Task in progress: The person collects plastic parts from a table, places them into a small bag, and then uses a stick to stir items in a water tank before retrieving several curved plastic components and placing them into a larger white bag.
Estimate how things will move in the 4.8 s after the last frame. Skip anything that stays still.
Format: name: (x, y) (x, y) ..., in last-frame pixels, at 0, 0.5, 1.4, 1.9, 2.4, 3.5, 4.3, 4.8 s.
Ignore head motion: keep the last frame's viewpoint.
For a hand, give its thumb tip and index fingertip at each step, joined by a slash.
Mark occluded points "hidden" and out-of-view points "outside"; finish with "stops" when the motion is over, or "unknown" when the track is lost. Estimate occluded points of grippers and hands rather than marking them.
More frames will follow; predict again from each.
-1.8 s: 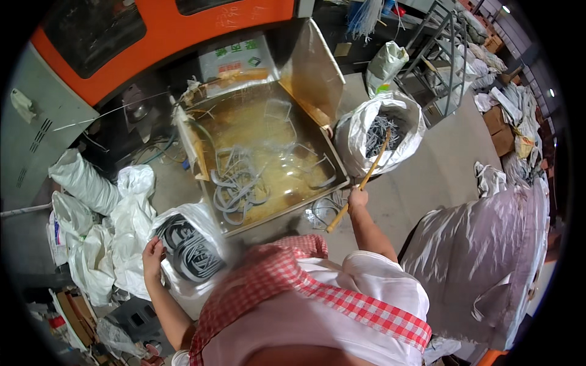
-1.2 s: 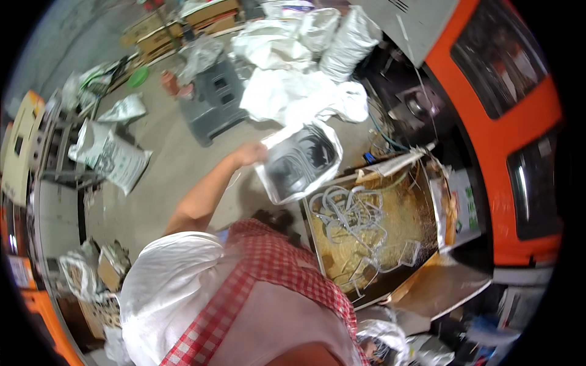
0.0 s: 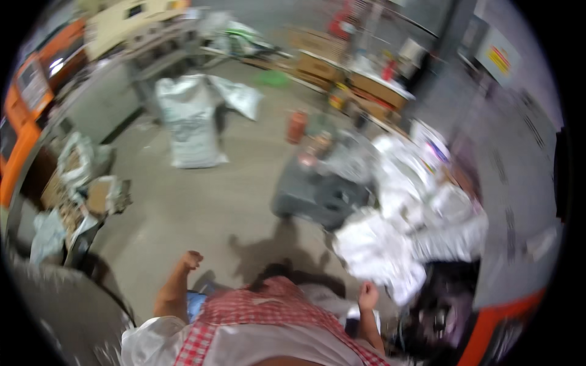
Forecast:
left hand: (206, 256)/(205, 256) (193, 238)/(192, 237) (207, 118)/(207, 120) (222, 116)/(223, 116) (233, 57)/(233, 63) (232, 73)/(232, 75) (227, 87)/(228, 88) (248, 77)/(248, 79)
right hand: (366, 291)/(367, 290) (323, 207)/(324, 207) (281, 161)/(284, 163) (292, 122)/(294, 125) (283, 66)/(284, 68) (286, 80)/(287, 82) (283, 66)/(284, 67) (320, 70)/(321, 71)

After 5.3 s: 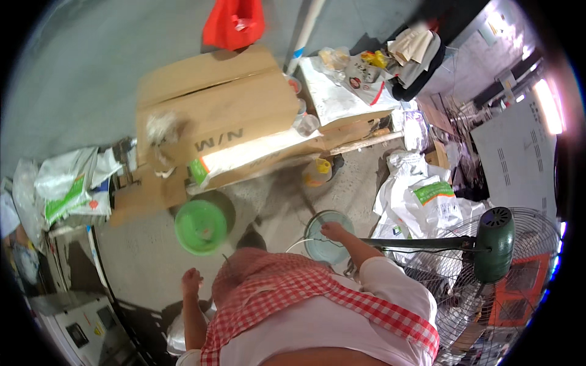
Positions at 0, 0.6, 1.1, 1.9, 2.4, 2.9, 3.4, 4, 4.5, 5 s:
clear bag of yellowish food: (334, 60) (334, 60) (334, 60) (331, 56) (328, 64) (336, 37) (391, 66) (378, 66) stops
thin clear plastic bag: hidden hidden hidden hidden hidden (349, 62) (349, 62) (349, 62) (339, 83) (334, 85)
left hand: (196, 272)/(196, 270) (209, 203)/(210, 205) (222, 225)/(221, 229) (243, 240)/(245, 246) (250, 235)/(251, 240) (241, 224)/(243, 229) (241, 209)/(239, 212) (239, 214)/(235, 217) (241, 241)/(234, 244) (239, 243)/(232, 248)
right hand: (320, 232)/(323, 229) (329, 181)/(330, 181) (331, 98)/(332, 95) (329, 58)/(333, 50) (336, 62)/(338, 58) (359, 38)/(359, 38) (411, 78)/(409, 79) (381, 76)/(387, 74) (332, 86)/(339, 83) (329, 87)/(331, 87)

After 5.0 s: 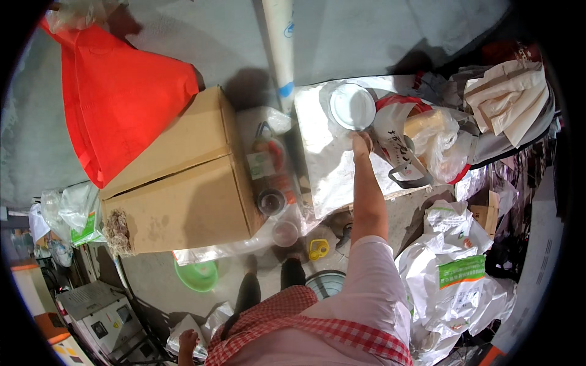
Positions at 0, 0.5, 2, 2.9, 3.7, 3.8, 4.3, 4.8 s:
round container with white lid: (352, 106) (350, 108) (214, 246) (206, 231) (197, 238) (199, 237) (200, 236) (206, 231)
thin clear plastic bag: (357, 136) (343, 140) (244, 275) (211, 271) (206, 284) (220, 284) (278, 265) (295, 271)
left hand: (195, 334)/(193, 331) (199, 333)/(198, 331) (203, 244)/(201, 221) (203, 223)/(196, 208) (196, 231)/(194, 217) (197, 231)/(195, 217) stops
right hand: (350, 134)/(354, 133) (345, 128)/(354, 127) (260, 262)/(269, 260) (240, 266)/(253, 254) (241, 283)/(239, 277) (260, 288)/(258, 281) (345, 289)/(352, 287) (354, 307)/(359, 303)

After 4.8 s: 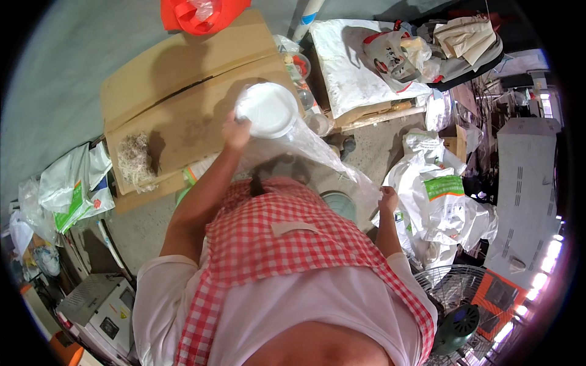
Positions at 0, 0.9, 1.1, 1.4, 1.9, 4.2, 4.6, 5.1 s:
round container with white lid: (266, 110) (272, 105) (272, 105) (272, 105) (272, 105) (287, 140) (339, 188) (348, 249)
thin clear plastic bag: (330, 160) (361, 164) (365, 171) (361, 182) (377, 165) (337, 220) (315, 221) (290, 299)
left hand: (246, 119)/(237, 110) (336, 173)/(339, 158) (349, 174)/(350, 165) (340, 177)/(347, 174) (340, 181)/(341, 155) (261, 128)/(265, 116) (312, 172)/(318, 159) (338, 215)/(340, 214)
right hand: (381, 190)/(384, 188) (395, 176)/(383, 166) (387, 181)/(380, 171) (372, 188)/(397, 164) (401, 177)/(394, 176) (293, 164)/(294, 159) (324, 211)/(328, 202) (316, 254)/(318, 247)

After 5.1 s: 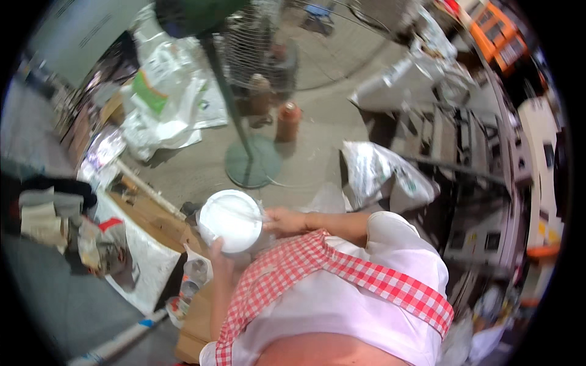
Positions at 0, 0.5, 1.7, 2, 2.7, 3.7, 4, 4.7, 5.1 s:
round container with white lid: (231, 221) (304, 191) (431, 113) (432, 104) (398, 23) outside outside outside outside
thin clear plastic bag: (322, 201) (368, 232) (416, 153) (415, 131) (395, 45) (379, 0) outside outside outside
left hand: (220, 240)/(221, 227) (278, 200)/(281, 190) (412, 112)/(410, 115) (413, 104)/(411, 109) (383, 25)/(383, 29) outside outside outside outside
right hand: (262, 227)/(257, 226) (318, 212)/(314, 210) (423, 140)/(421, 143) (426, 127)/(423, 132) (398, 40)/(395, 45) outside outside outside outside

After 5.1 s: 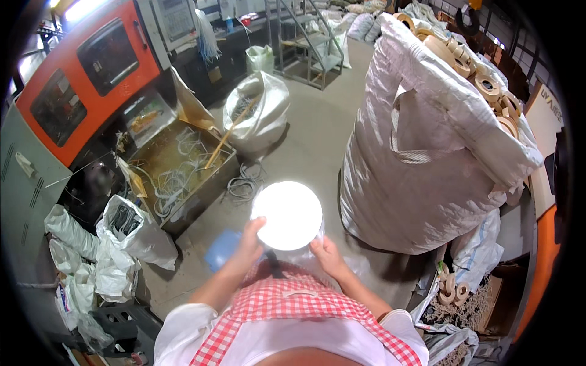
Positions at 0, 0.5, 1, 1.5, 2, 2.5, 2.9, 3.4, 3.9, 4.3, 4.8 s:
round container with white lid: (287, 215) (291, 128) (276, 69) (300, 46) (290, 32) (265, 23) (242, 12) outside outside outside outside
thin clear plastic bag: (343, 267) (344, 146) (326, 82) (329, 56) (322, 30) (284, 25) (261, 20) (229, 9) (206, 9) (196, 13) (197, 11)
left hand: (264, 220)/(273, 211) (276, 129)/(276, 129) (264, 68)/(264, 72) (290, 43)/(291, 48) (285, 32)/(282, 36) (261, 24)/(259, 27) (238, 11)/(236, 14) (233, 28)/(232, 31) (232, 71)/(233, 73) (230, 72)/(229, 74) (231, 74)/(229, 75)
right hand: (310, 243)/(307, 237) (316, 139)/(310, 140) (294, 71)/(288, 75) (313, 50)/(310, 52) (303, 32)/(304, 35) (276, 21)/(273, 25) (252, 12)/(248, 16) outside outside outside outside

